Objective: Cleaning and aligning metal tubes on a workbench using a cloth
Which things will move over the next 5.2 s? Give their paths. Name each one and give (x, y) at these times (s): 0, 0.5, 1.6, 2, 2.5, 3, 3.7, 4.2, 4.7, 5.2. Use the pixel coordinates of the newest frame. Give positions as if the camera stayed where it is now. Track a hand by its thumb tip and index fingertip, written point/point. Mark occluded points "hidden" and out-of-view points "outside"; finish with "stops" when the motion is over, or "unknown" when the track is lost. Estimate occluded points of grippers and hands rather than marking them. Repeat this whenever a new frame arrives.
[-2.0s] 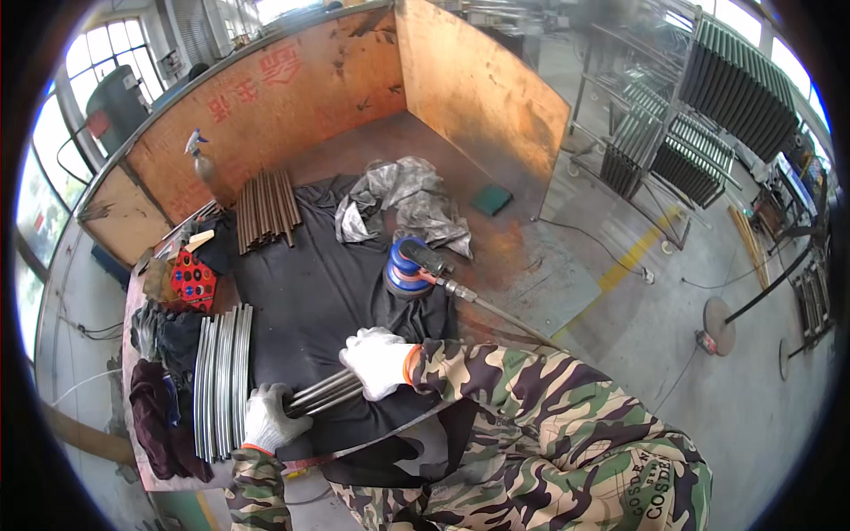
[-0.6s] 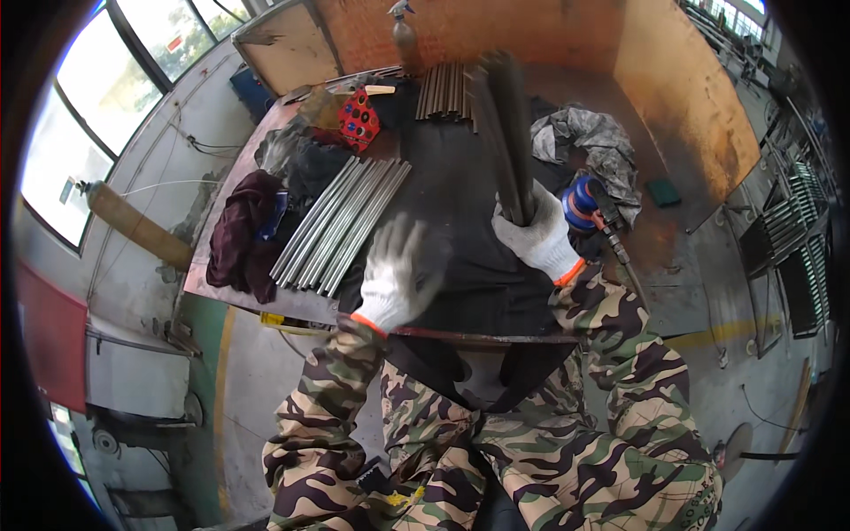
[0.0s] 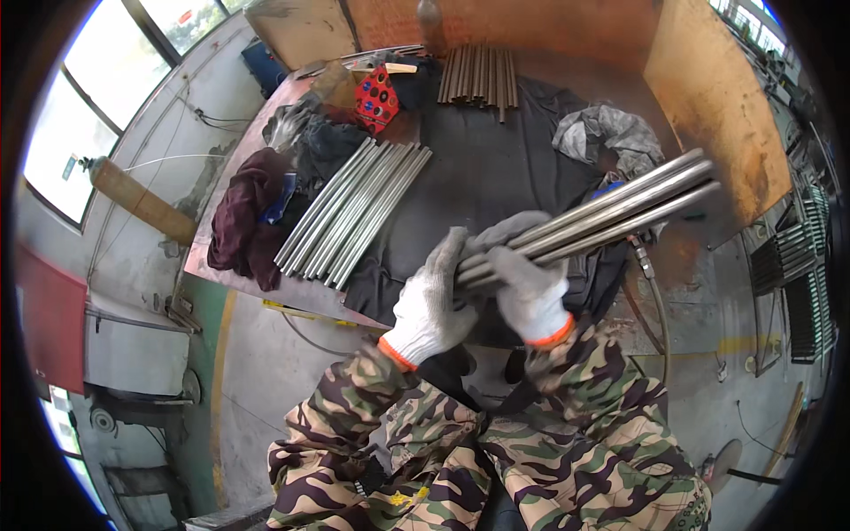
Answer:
bundle of metal tubes: (584, 223) (481, 253) (480, 243) (486, 242) (483, 238) (481, 233) (481, 244) (486, 237) (484, 241) (491, 237)
blue pneumatic orbital sander: (612, 189) (612, 189) (612, 189) (608, 212) (637, 204) (555, 219) (548, 237) (559, 221) (547, 238) (523, 229)
left hand: (472, 298)/(450, 234) (407, 268)/(406, 252) (448, 252)/(428, 201) (447, 267)/(426, 212) (450, 258)/(429, 206) (462, 222)/(436, 195) (461, 236)/(440, 201) (463, 230)/(447, 196) (466, 236)/(450, 205) (470, 222)/(452, 192)
right hand: (495, 259)/(503, 234) (453, 261)/(436, 261) (528, 250)/(537, 201) (606, 204)/(611, 169) (640, 188)/(644, 171) (558, 199)/(562, 188) (555, 216)/(556, 204) (566, 199)/(568, 187) (555, 216)/(558, 205) (529, 206)/(531, 194)

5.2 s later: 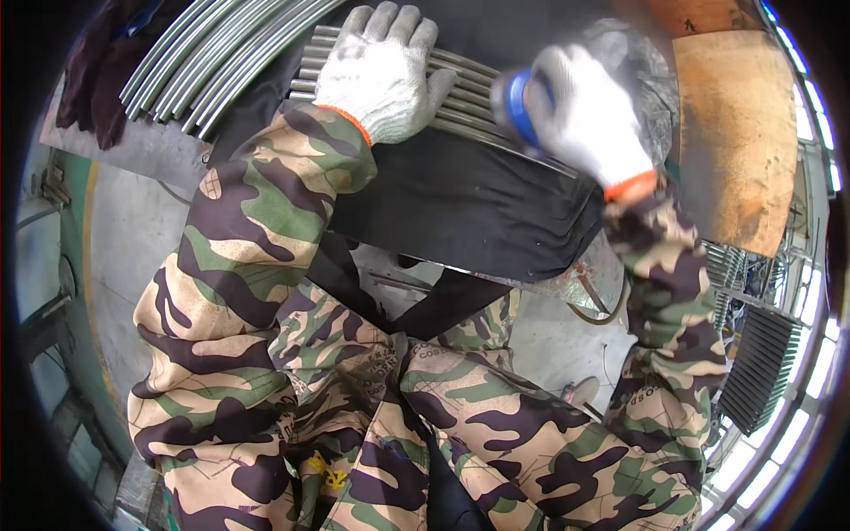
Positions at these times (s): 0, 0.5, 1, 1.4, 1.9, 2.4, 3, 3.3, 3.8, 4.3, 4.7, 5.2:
bundle of metal tubes: (462, 100) (463, 96) (468, 92) (464, 90) (452, 86) (465, 90) (452, 89) (443, 101) (409, 86) (422, 90) (434, 102) (422, 111)
blue pneumatic orbital sander: (525, 110) (526, 117) (528, 94) (524, 84) (503, 108) (555, 115) (548, 91) (530, 102) (469, 97) (478, 89) (480, 68) (461, 109)
left hand: (440, 68)/(431, 20) (443, 70)/(434, 25) (453, 71)/(449, 27) (450, 52)/(445, 18) (438, 52)/(433, 19) (436, 54)/(431, 25) (428, 67)/(425, 27) (403, 68)/(393, 21) (372, 32)/(363, 25) (389, 60)/(396, 19) (400, 84)/(402, 34) (392, 92)/(394, 41)
right hand: (537, 85)/(543, 72) (542, 90)/(549, 76) (544, 74)/(552, 65) (537, 67)/(548, 63) (526, 87)/(539, 84) (576, 97)/(586, 92) (558, 84)/(567, 74) (541, 96)/(545, 80) (491, 97)/(492, 78) (497, 83)/(503, 68) (488, 61)/(494, 53) (473, 87)/(478, 75)

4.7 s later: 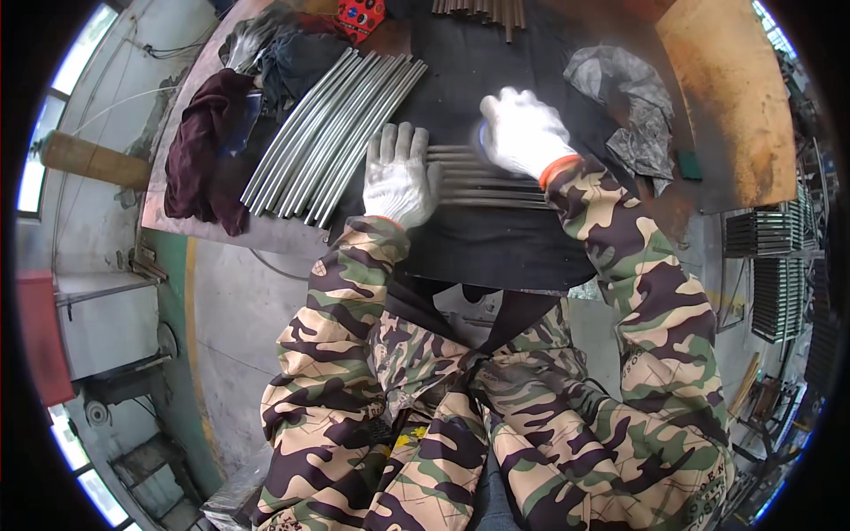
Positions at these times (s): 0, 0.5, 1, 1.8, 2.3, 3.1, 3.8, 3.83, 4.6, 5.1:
bundle of metal tubes: (462, 175) (455, 184) (461, 180) (451, 189) (450, 191) (458, 184) (460, 180) (460, 179) (457, 178) (444, 187)
blue pneumatic orbital sander: (487, 138) (483, 174) (487, 138) (478, 169) (459, 150) (506, 164) (502, 172) (498, 169) (483, 146) (457, 159)
left hand: (434, 167)/(423, 130) (430, 175)/(419, 138) (435, 169)/(423, 133) (425, 175)/(418, 140) (427, 177)/(419, 141) (426, 155)/(416, 128) (421, 146)/(412, 116) (422, 145)/(413, 115) (429, 145)/(425, 117) (422, 158)/(419, 128)
right hand: (488, 133)/(493, 123) (483, 158)/(486, 145) (487, 130)/(490, 118) (480, 149)/(484, 136) (459, 140)/(466, 131) (508, 138)/(510, 127) (505, 145)/(507, 133) (501, 145)/(503, 132) (488, 135)/(492, 122) (457, 138)/(460, 121)

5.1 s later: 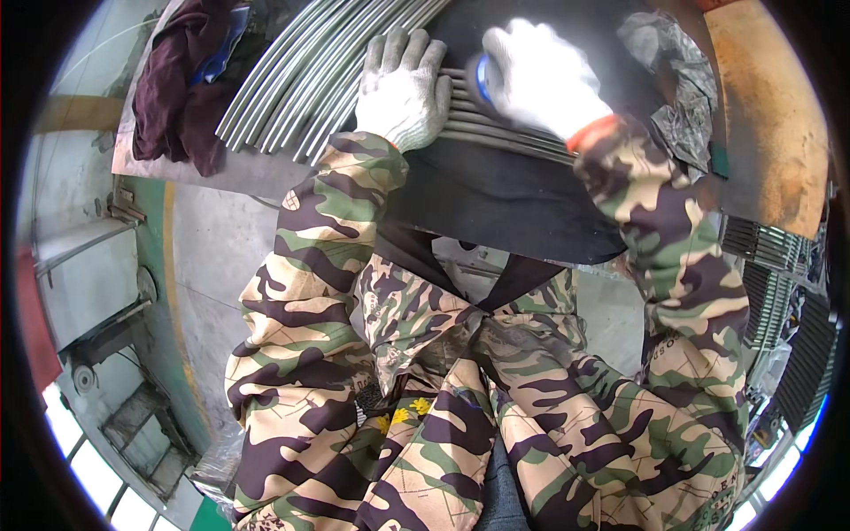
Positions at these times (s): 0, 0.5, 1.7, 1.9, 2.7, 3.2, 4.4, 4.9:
bundle of metal tubes: (465, 112) (484, 114) (494, 114) (500, 116) (497, 117) (500, 122) (484, 117) (479, 114)
blue pneumatic orbital sander: (486, 82) (515, 58) (565, 121) (582, 104) (579, 136) (583, 117) (521, 132) (516, 110)
left hand: (443, 76)/(442, 42) (444, 84)/(447, 50) (434, 72)/(430, 41) (437, 77)/(435, 43) (440, 88)/(436, 52) (445, 90)/(439, 54) (455, 93)/(453, 61) (450, 93)/(452, 59)
right hand: (489, 57)/(494, 40) (518, 45)/(529, 39) (576, 94)/(577, 82) (590, 92)/(593, 85) (589, 125)/(593, 114) (592, 110)/(597, 98) (531, 113)/(535, 99) (523, 94)/(527, 79)

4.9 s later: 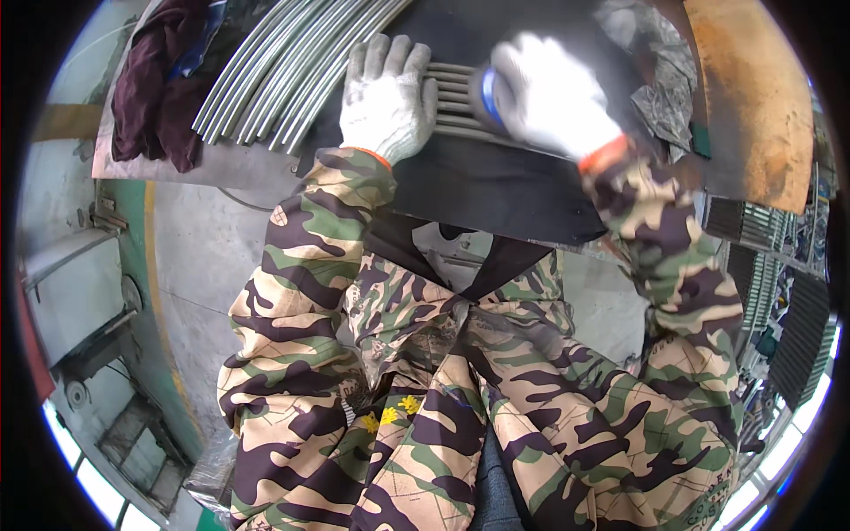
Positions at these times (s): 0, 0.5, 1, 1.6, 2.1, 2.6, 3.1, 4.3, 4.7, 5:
bundle of metal tubes: (457, 102) (451, 107) (467, 107) (462, 110) (459, 98) (470, 100) (485, 101) (483, 105) (481, 103) (467, 107)
blue pneumatic orbital sander: (494, 97) (468, 61) (541, 114) (535, 112) (507, 75) (522, 78) (557, 111) (564, 126) (572, 139) (553, 131)
left hand: (427, 82)/(428, 48) (413, 83)/(416, 49) (405, 77)/(401, 41) (403, 79)/(397, 41) (417, 63)/(410, 30) (423, 60)/(415, 28) (442, 118)/(433, 42) (435, 129)/(420, 53) (449, 128)/(431, 50) (448, 128)/(427, 54)
right hand: (501, 80)/(505, 65) (471, 50)/(475, 39) (545, 87)/(545, 72) (546, 88)/(550, 76) (524, 62)/(526, 50) (532, 60)/(535, 47) (567, 97)/(567, 81) (574, 139)/(570, 98) (585, 157)/(584, 118) (571, 151)/(568, 113)

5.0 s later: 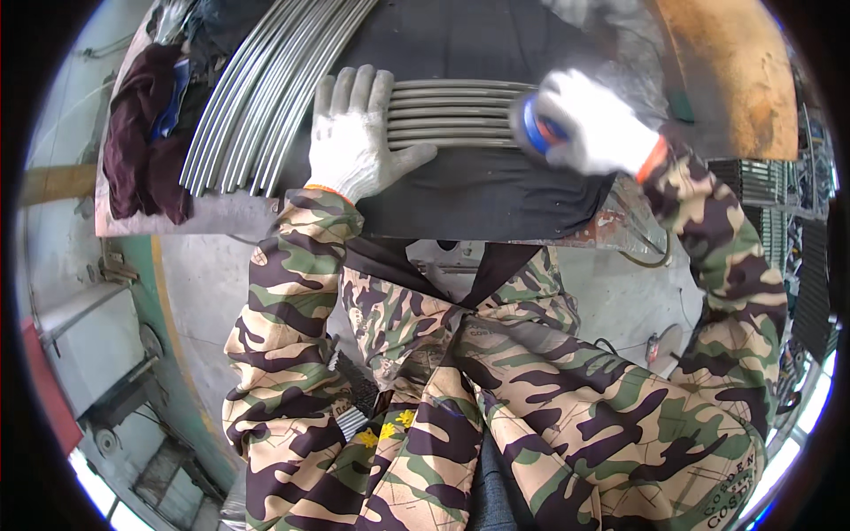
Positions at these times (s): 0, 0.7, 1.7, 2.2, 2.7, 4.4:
bundle of metal tubes: (445, 113) (446, 117) (420, 125) (412, 132) (459, 113) (460, 116)
blue pneumatic orbital sander: (538, 123) (537, 123) (428, 92) (415, 101) (551, 93) (555, 95)
left hand: (430, 137)/(396, 67) (405, 115)/(391, 70) (386, 108)/(382, 64) (388, 106)/(384, 65) (399, 91)/(385, 52) (399, 100)/(383, 62)
right hand: (560, 141)/(550, 102) (552, 144)/(539, 102) (445, 101)/(430, 70) (439, 100)/(424, 73) (557, 113)/(551, 73) (570, 127)/(561, 85)

